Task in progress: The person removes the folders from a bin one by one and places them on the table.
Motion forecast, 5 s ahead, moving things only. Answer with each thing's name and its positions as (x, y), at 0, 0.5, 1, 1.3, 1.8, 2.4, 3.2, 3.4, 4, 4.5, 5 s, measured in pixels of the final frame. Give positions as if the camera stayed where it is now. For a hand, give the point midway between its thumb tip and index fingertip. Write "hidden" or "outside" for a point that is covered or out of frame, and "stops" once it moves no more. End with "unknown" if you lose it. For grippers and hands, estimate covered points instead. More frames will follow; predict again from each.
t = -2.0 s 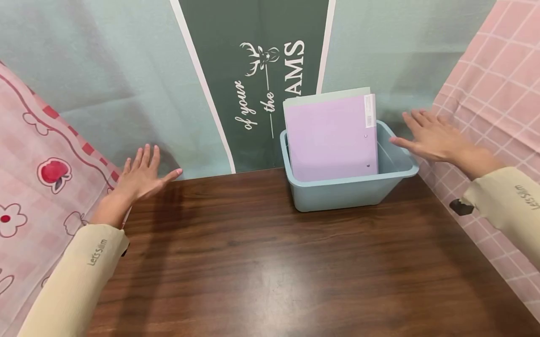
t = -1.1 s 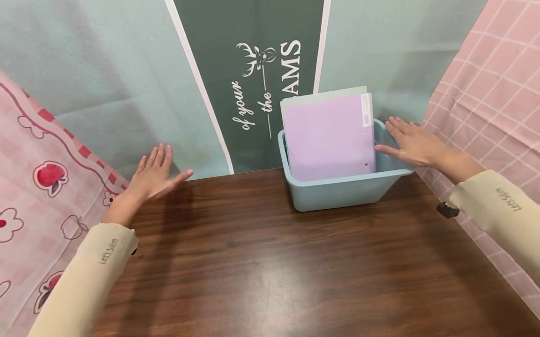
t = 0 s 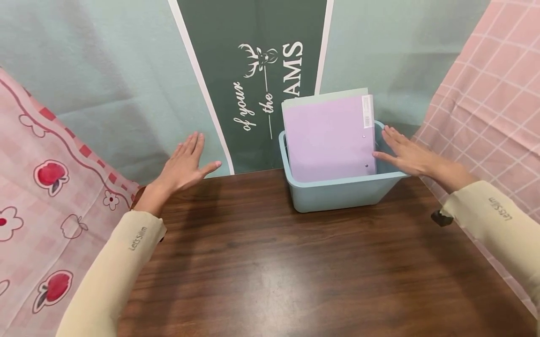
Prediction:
left hand: (214, 147) (231, 143) unknown

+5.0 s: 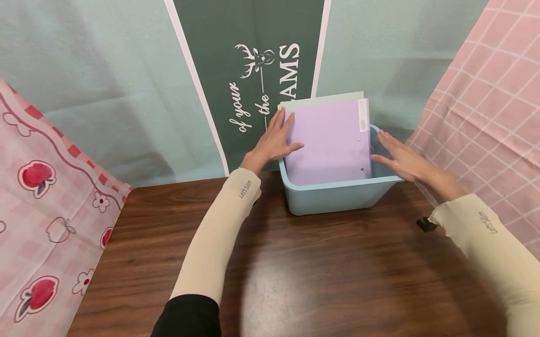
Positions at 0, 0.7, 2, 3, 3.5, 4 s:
left hand: (303, 127) (307, 126) (308, 130) (313, 132) (319, 139) (317, 136)

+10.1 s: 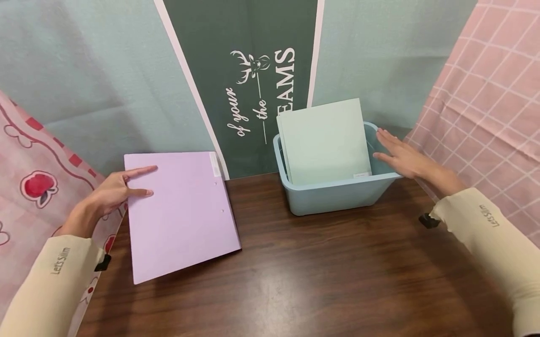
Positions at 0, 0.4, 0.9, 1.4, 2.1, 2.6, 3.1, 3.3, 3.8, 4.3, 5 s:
purple folder: (180, 212) (172, 224) (163, 228) (161, 232) (153, 231) (152, 232) (148, 231) (149, 232) (150, 234) (151, 234) (155, 237)
left hand: (155, 180) (150, 195) (146, 202) (147, 207) (141, 207) (140, 209) (136, 208) (137, 210) (138, 213) (135, 216) (142, 202)

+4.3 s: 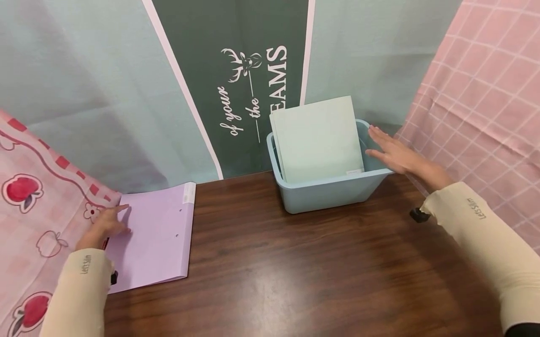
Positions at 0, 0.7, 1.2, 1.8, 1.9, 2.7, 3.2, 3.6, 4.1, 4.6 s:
left hand: (127, 220) (134, 205) (149, 187) (169, 174) (172, 172) (194, 161) (208, 158) (220, 156) (231, 150) (240, 143)

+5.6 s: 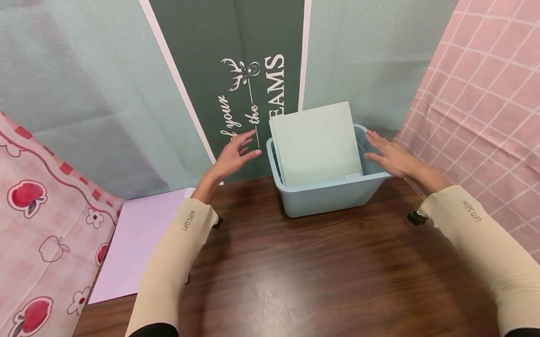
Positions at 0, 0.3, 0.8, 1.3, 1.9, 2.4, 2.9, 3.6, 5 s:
pale green folder: (316, 147) (316, 147) (316, 147) (316, 147) (316, 147) (320, 146) (322, 145) (326, 141) (315, 139)
left hand: (263, 140) (268, 138) (272, 131) (280, 128) (285, 125) (294, 125) (305, 133) (314, 145) (304, 143)

